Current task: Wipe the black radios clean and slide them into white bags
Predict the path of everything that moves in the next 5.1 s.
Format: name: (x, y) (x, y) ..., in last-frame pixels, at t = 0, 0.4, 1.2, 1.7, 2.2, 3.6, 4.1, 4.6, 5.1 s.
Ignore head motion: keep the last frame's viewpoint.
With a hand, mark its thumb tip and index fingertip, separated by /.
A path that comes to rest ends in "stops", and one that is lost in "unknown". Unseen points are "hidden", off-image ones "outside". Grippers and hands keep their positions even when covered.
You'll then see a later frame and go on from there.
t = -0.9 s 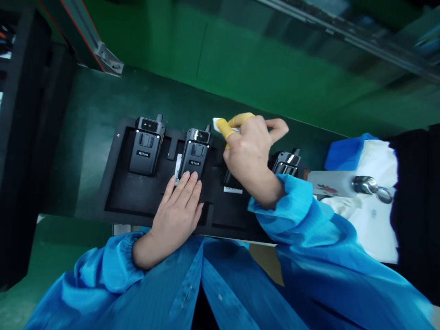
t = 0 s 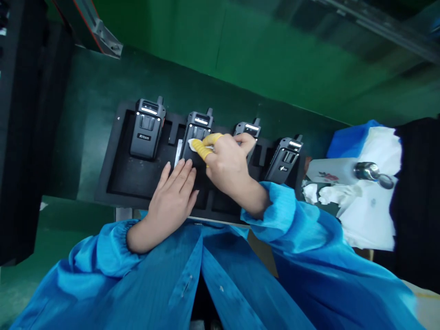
small white wipe: (192, 145) (192, 144) (204, 147) (167, 99) (156, 112) (151, 116) (150, 140) stops
left hand: (195, 188)/(196, 169) (194, 187)/(196, 169) (194, 188)/(199, 169) (168, 177)/(165, 155) (161, 175)/(154, 151) (153, 180)/(147, 159) stops
right hand: (204, 147)/(197, 150) (202, 149)/(197, 154) (215, 151)/(205, 151) (182, 103)/(174, 107) (160, 110)/(162, 121) (164, 116)/(162, 122) (160, 141)/(163, 147) (160, 144)/(163, 149) (160, 145)/(159, 152)

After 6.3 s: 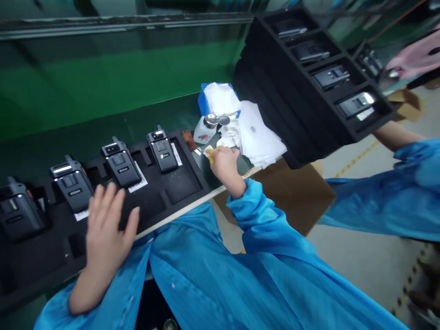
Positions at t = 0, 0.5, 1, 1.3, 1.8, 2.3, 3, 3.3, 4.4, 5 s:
small white wipe: (231, 157) (228, 166) stops
small white wipe: (208, 151) (211, 121) (155, 133) (165, 136) (163, 132) (172, 144) (177, 150) (169, 158) (109, 148) (107, 151)
left hand: (134, 211)/(125, 187) (180, 191)/(181, 177) (178, 189)/(178, 174) (177, 187)/(177, 173) (177, 187)/(177, 173) (178, 187)/(178, 173) (178, 188)/(178, 174) (177, 189)/(178, 174) (147, 199)/(145, 184) (147, 200)/(145, 184)
right hand: (215, 158)/(210, 160) (224, 126)/(216, 128) (165, 135)/(160, 139) (175, 136)/(172, 143) (170, 136)/(171, 143) (183, 148)/(180, 154) (186, 154)/(184, 161) (178, 161)/(175, 166) (122, 148)/(123, 154) (121, 152)/(126, 156)

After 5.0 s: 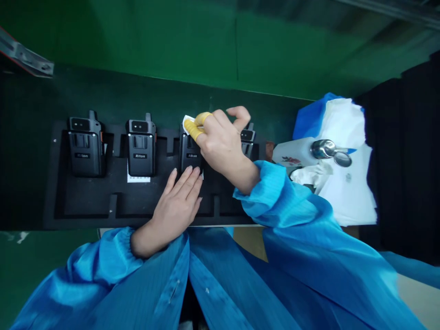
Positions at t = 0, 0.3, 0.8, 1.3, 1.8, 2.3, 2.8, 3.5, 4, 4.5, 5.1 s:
small white wipe: (187, 124) (204, 127) (188, 156) (199, 137) (136, 126) (135, 125) (139, 122) (167, 132) (147, 155) (105, 124) (101, 116)
left hand: (199, 195)/(203, 178) (199, 194)/(203, 177) (193, 197)/(197, 179) (189, 199)/(190, 181) (152, 192)/(153, 175) (151, 193)/(154, 173) (152, 193)/(153, 174) (147, 198)/(148, 179) (149, 195)/(149, 177) (110, 191)/(105, 175) (107, 188)/(105, 174)
right hand: (197, 130)/(195, 135) (216, 133)/(208, 138) (197, 162)/(194, 166) (213, 144)/(204, 142) (145, 128)/(147, 134) (146, 128)/(147, 133) (149, 131)/(151, 136) (180, 137)/(177, 142) (156, 162)/(158, 164) (119, 128)/(122, 131) (109, 117)/(122, 125)

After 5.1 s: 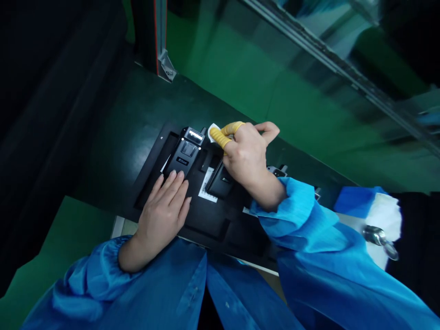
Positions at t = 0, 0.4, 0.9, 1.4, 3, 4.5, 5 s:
black radio: (186, 154) (186, 154) (186, 154) (184, 155) (183, 146) (189, 143) (189, 143)
black radio: (221, 178) (221, 178) (221, 178) (221, 178) (221, 178) (234, 163) (235, 163)
black radio: (276, 175) (276, 175) (276, 175) (276, 175) (276, 175) (272, 186) (277, 182)
black radio: (315, 193) (315, 193) (315, 193) (315, 193) (306, 210) (317, 204) (317, 204)
small white wipe: (213, 132) (200, 134) (176, 159) (242, 195) (316, 236) stops
left hand: (187, 196)/(189, 182) (186, 197)/(189, 182) (187, 196)/(188, 182) (188, 185)/(182, 158) (182, 166)/(165, 143) (210, 170)/(223, 181) (221, 199)/(228, 197)
right hand: (221, 136)/(213, 141) (208, 139)/(199, 144) (184, 166)/(187, 174) (260, 212)/(244, 210) (287, 223)/(318, 213) (268, 200)/(276, 188) (267, 201)/(274, 198)

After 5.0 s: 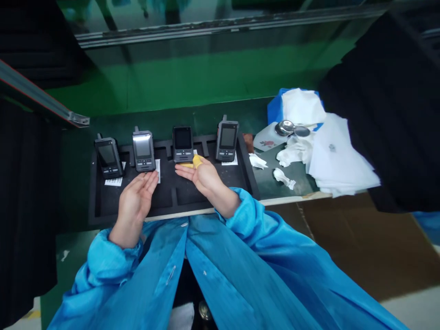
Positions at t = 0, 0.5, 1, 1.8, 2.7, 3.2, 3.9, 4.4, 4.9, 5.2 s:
small white wipe: (258, 161) (258, 161) (258, 157) (231, 132) (230, 152) (195, 137) (180, 152) (193, 162) (148, 142) (148, 162)
left hand: (147, 178)/(146, 174) (182, 184)/(179, 174) (229, 181)/(230, 172) (228, 181)/(229, 165) (227, 180)/(228, 165) (203, 184)/(201, 170) (196, 186)/(192, 170) (195, 186)/(193, 170) (161, 188)/(158, 175) (160, 188)/(156, 175)
right hand: (193, 161)/(191, 156) (207, 170)/(205, 158) (267, 163)/(257, 160) (235, 141)/(225, 142) (241, 154)/(231, 157) (209, 137)/(198, 140) (184, 151)/(184, 155) (202, 160)/(196, 165) (159, 142)/(157, 148) (152, 158)/(154, 163)

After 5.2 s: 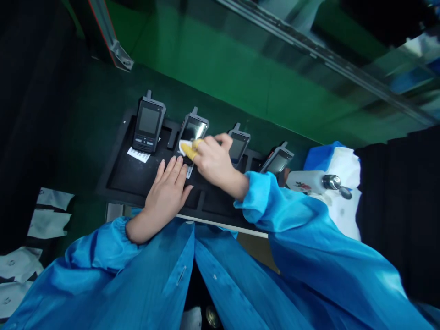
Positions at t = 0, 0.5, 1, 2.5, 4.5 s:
small white wipe: (184, 147) (191, 121) (179, 155) (137, 152) (331, 235)
stack of white bags: (345, 214) (345, 214) (345, 214) (345, 214) (376, 217)
left hand: (189, 183)/(186, 165) (189, 182)/(187, 165) (185, 182)/(185, 165) (129, 166)/(131, 146) (249, 195)/(270, 180)
right hand: (193, 145)/(187, 149) (199, 134)/(192, 135) (195, 158)/(186, 159) (156, 159)/(153, 160) (418, 227)/(399, 221)

